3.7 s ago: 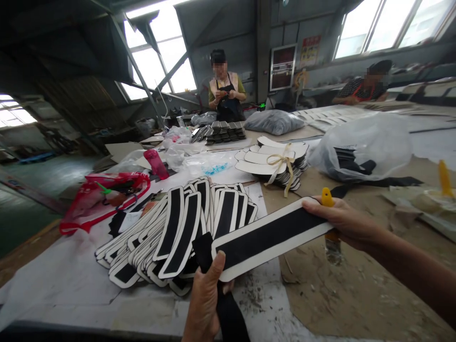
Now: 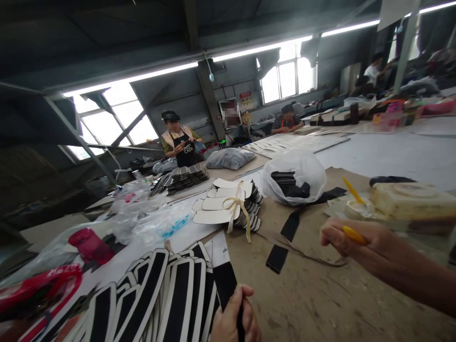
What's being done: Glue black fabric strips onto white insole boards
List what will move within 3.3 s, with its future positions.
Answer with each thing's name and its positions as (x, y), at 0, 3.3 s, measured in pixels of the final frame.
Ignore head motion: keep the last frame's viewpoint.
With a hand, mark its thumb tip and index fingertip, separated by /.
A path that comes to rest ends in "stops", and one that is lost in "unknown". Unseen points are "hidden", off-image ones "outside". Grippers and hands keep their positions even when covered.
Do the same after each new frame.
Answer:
yellow-handled glue brush: (354, 236) (234, 235)
black fabric strips: (227, 287) (225, 260)
left hand: (239, 279)/(250, 293) (232, 252)/(237, 256)
right hand: (325, 230)/(333, 252) (275, 182)/(281, 173)

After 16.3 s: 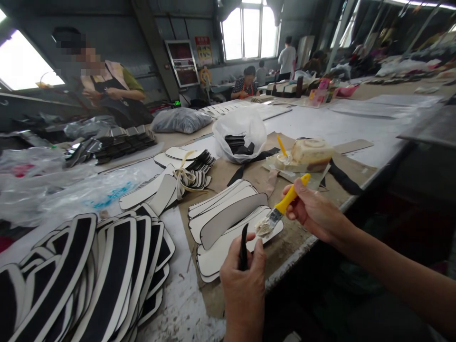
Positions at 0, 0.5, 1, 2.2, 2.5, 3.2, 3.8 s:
yellow-handled glue brush: (283, 205) (289, 205) (349, 176) (323, 195) (326, 196) (334, 186) (369, 184)
black fabric strips: (244, 250) (240, 238) (241, 222) (265, 216) (269, 211) (273, 213) (247, 217)
left hand: (262, 239)/(257, 239) (251, 234)/(252, 237) (259, 217)/(254, 220) (282, 222)/(280, 223) (281, 217)/(281, 215) (303, 208)/(295, 211) (271, 216)/(265, 220)
right hand: (294, 182)/(287, 192) (302, 189)/(289, 198) (375, 151)/(365, 162) (355, 176)/(329, 184) (353, 186)/(331, 189) (357, 159)/(337, 172) (391, 163)/(362, 176)

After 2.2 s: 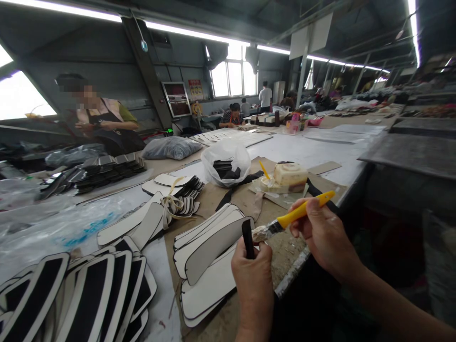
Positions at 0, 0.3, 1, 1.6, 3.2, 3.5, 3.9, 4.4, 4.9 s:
yellow-handled glue brush: (292, 217) (295, 218) (302, 208) (326, 205) (285, 191) (279, 209) (260, 219) (252, 212) (243, 210)
black fabric strips: (248, 240) (252, 235) (253, 237) (233, 243) hidden (159, 327) (167, 278) (176, 272) (173, 267)
white insole board: (214, 248) (214, 248) (214, 248) (214, 248) (214, 248) (214, 248) (220, 245) (217, 239) (213, 238)
left hand: (263, 245)/(263, 247) (264, 240)/(263, 239) (277, 230)/(273, 233) (255, 240)/(251, 245) unknown
right hand: (312, 200)/(297, 207) (312, 208)/(298, 211) (314, 185)/(304, 195) (336, 188)/(321, 199) (282, 194)/(287, 196) (272, 211)/(281, 215) (255, 221)/(262, 222) (246, 215)/(255, 218) (237, 216)/(244, 218)

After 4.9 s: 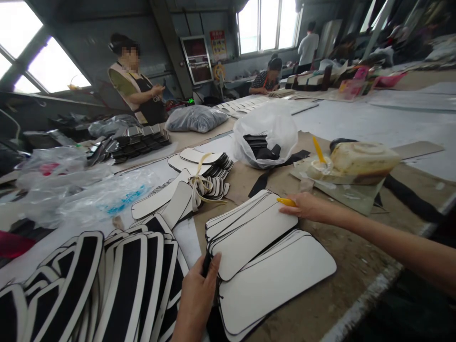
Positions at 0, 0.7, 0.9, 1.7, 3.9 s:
yellow-handled glue brush: (289, 202) (276, 183) (294, 183) (328, 240) (281, 189)
black fabric strips: (207, 264) (192, 233) (177, 253) (216, 315) (202, 262)
white insole board: (254, 237) (240, 218) (244, 230) (281, 291) (277, 294)
white insole board: hidden (248, 243) (248, 243) (248, 243) (251, 231)
left hand: (218, 255)/(218, 257) (205, 229)/(203, 233) (197, 250)/(195, 256) (233, 305)/(235, 302) (222, 262)/(214, 269)
right hand: (280, 209)/(288, 211) (266, 187)/(275, 188) (277, 190)/(295, 196) (313, 250)/(326, 260) (272, 195)/(278, 197)

